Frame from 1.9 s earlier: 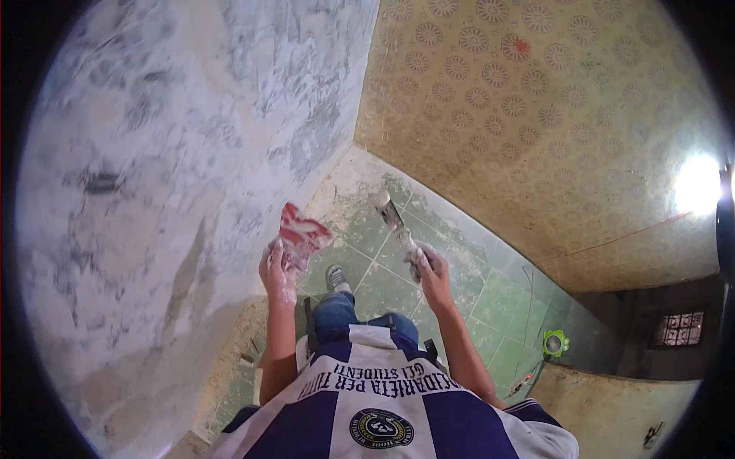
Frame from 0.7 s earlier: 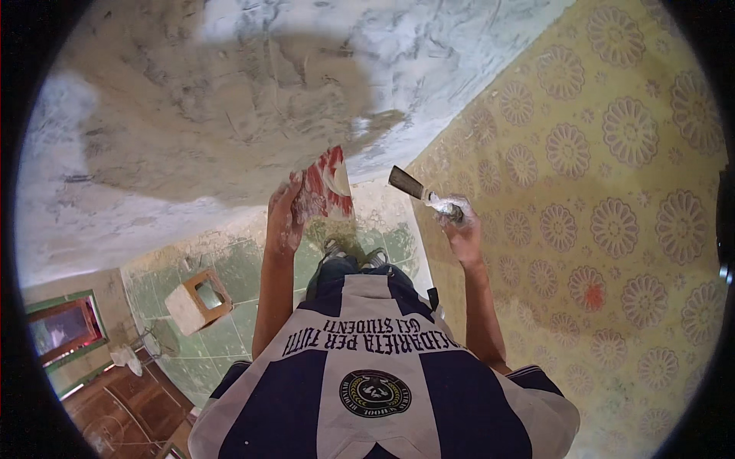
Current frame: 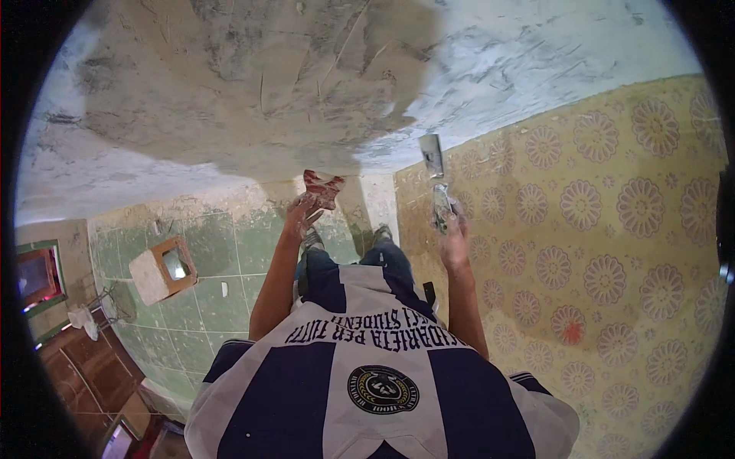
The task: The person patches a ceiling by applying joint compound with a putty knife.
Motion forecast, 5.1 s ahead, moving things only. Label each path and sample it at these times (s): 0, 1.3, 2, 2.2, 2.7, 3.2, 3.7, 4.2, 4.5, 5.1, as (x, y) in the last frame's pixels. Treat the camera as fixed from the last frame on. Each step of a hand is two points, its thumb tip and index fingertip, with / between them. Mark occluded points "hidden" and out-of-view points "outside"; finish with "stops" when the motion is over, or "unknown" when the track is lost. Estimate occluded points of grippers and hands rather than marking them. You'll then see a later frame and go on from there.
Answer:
red plastic scraper: (322, 189) (308, 156) (305, 155) (304, 165) (303, 164) (302, 160) (304, 160) (315, 171) (286, 201) (232, 236)
narrow metal putty knife: (438, 180) (447, 167) (450, 168) (451, 168) (455, 174) (455, 173) (458, 183) (442, 175) (374, 183) (263, 214)
left hand: (312, 198)/(312, 192) (298, 154)/(302, 151) (287, 171)/(295, 164) (288, 185)/(293, 179) (291, 169)/(298, 164) (286, 179)/(294, 172) (294, 161)/(299, 158) (299, 186)/(301, 181) (275, 227)/(277, 217) (217, 254)/(218, 239)
right hand: (443, 212)/(445, 200) (462, 189)/(459, 178) (465, 190)/(462, 180) (467, 190)/(461, 177) (471, 201)/(472, 187) (469, 201)/(468, 184) (475, 209)/(473, 194) (458, 196)/(453, 184) (400, 193)/(390, 190) (289, 218)/(279, 215)

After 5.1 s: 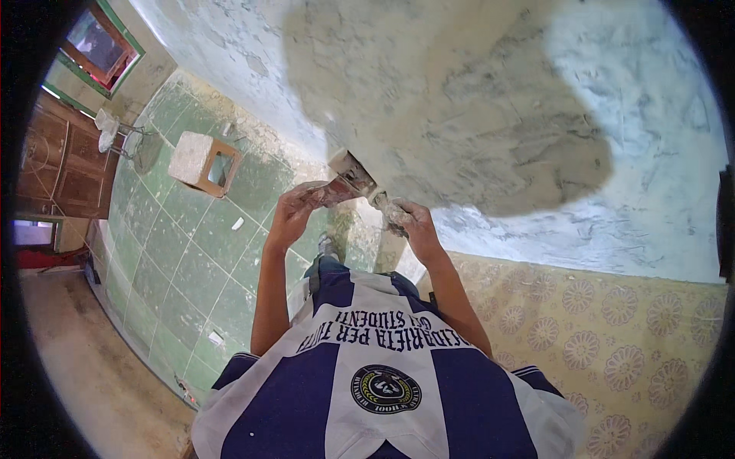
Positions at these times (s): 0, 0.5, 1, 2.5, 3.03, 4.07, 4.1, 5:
red plastic scraper: (338, 190) (281, 145) (253, 165) (246, 232) (192, 270) (183, 175) (185, 162) outside
narrow metal putty knife: (376, 196) (352, 184) (318, 165) (368, 200) (242, 249) (253, 161) (257, 154) (289, 109)
left hand: (315, 191)/(323, 182) (255, 161)/(263, 154) (235, 187)/(239, 178) (235, 268)/(234, 252) (188, 291)/(187, 281) (163, 199)/(169, 188) (163, 186)/(169, 176) outside
right hand: (394, 216)/(384, 207) (371, 202)/(365, 197) (340, 185)/(333, 176) (391, 218)/(383, 205) (266, 253)/(266, 256) (269, 177)/(272, 162) (272, 169)/(275, 155) (302, 120)/(306, 110)

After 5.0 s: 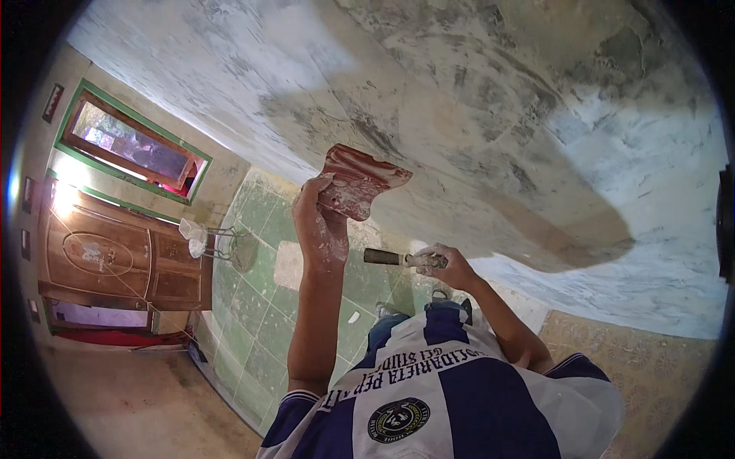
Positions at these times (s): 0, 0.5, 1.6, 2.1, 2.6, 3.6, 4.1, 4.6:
red plastic scraper: (358, 181) (362, 173) (360, 137) (361, 180) (360, 141) (316, 281) (245, 322) (209, 341)
narrow metal putty knife: (404, 259) (408, 260) (409, 261) (411, 264) (411, 265) (407, 248) (269, 320) (245, 307)
left hand: (319, 180)/(330, 173) (323, 170)/(336, 163) (310, 128)/(314, 143) (325, 174)/(334, 177) (314, 125)/(317, 137) (295, 293)/(299, 289) (243, 337)/(242, 331) (210, 354)/(209, 349)
right hand: (422, 273)/(421, 256) (426, 271)/(424, 256) (427, 273)/(425, 258) (430, 276)/(428, 260) (428, 277)/(426, 261) (422, 256)/(419, 257) (278, 327)/(277, 315) (250, 309)/(253, 303)

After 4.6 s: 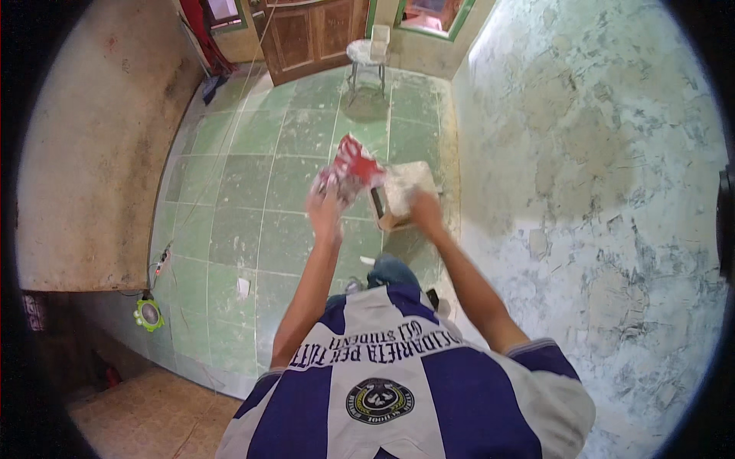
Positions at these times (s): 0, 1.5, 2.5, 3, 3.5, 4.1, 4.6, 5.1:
red plastic scraper: (353, 170) (324, 39) (365, 27) (373, 14) (369, 2) outside outside outside
narrow metal putty knife: (404, 193) (356, 61) (395, 40) (380, 24) (364, 14) (386, 24) (380, 14) (368, 1)
left hand: (332, 180)/(335, 172) (312, 38)/(315, 38) (358, 22)/(359, 23) (364, 9)/(367, 11) outside/(362, 0) outside outside outside
right hand: (409, 202)/(414, 200) (351, 59)/(356, 67) (391, 39)/(394, 45) (382, 25)/(388, 30) (368, 15)/(373, 20) (379, 22)/(383, 26) (376, 12)/(378, 17) (369, 3)/(368, 6)

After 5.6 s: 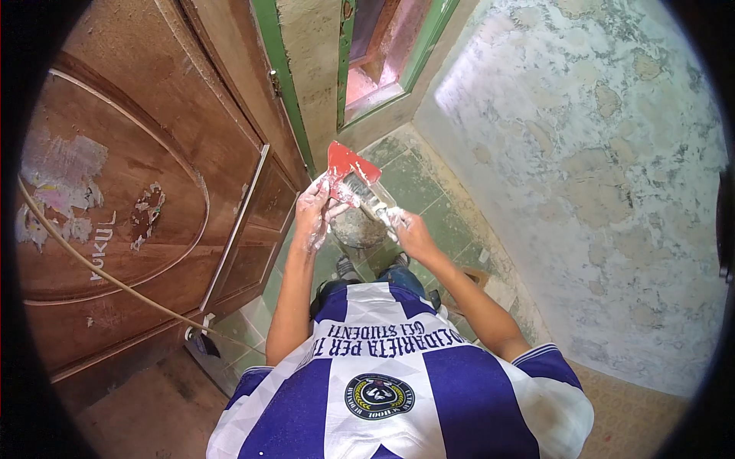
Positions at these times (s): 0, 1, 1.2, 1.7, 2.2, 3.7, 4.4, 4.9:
red plastic scraper: (348, 170) (343, 164) (346, 167) (348, 168) (345, 174) (364, 211) (372, 195) (351, 195)
narrow metal putty knife: (377, 205) (369, 214) (381, 176) (362, 187) (362, 187) (385, 184) (406, 176) (409, 196)
left hand: (328, 186)/(334, 173) (321, 182)/(328, 170) (327, 179)/(334, 167) (325, 184)/(332, 168) (324, 192)/(329, 171) (340, 205)/(348, 193) (352, 218)/(361, 203) (325, 203)/(334, 196)
right hand: (396, 218)/(390, 214) (389, 221)/(381, 222) (396, 195)/(388, 194) (380, 204)/(373, 206) (379, 203)/(374, 209) (394, 207)/(395, 197) (396, 199)/(409, 189) (405, 205)/(409, 192)

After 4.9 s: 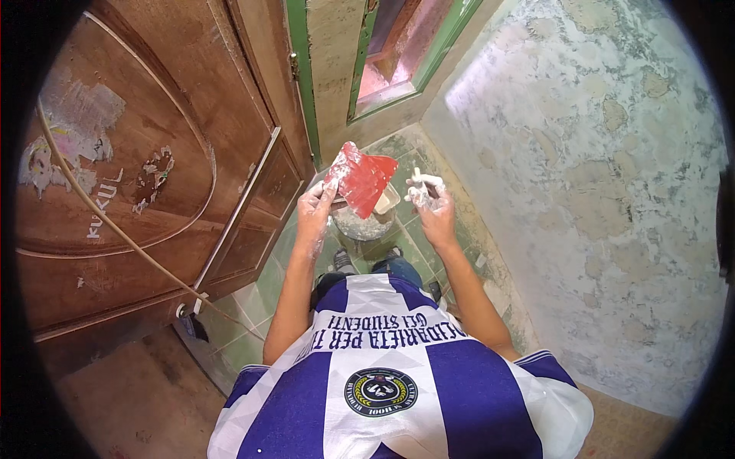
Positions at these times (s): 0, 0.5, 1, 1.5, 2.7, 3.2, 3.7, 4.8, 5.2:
red plastic scraper: (361, 179) (345, 208) (340, 204) (335, 192) (330, 177) (336, 169) (390, 190) (454, 155) (459, 169)
narrow metal putty knife: (418, 186) (387, 187) (393, 162) (420, 155) (418, 155) (440, 158) (472, 156) (471, 197) (481, 193)
left hand: (334, 185)/(343, 179) (326, 192)/(331, 194) (319, 192)/(325, 193) (310, 188)/(315, 185) (307, 185)/(307, 175) (323, 188)/(321, 182) (365, 199)/(368, 193) (438, 172)/(427, 158) (447, 178)/(440, 168)
right hand: (414, 194)/(418, 182) (412, 192)/(407, 175) (407, 183)/(408, 170) (422, 178)/(426, 168) (422, 181)/(427, 172) (444, 179)/(444, 175) (456, 182)/(454, 173) (486, 213)/(483, 202) (489, 209)/(489, 205)

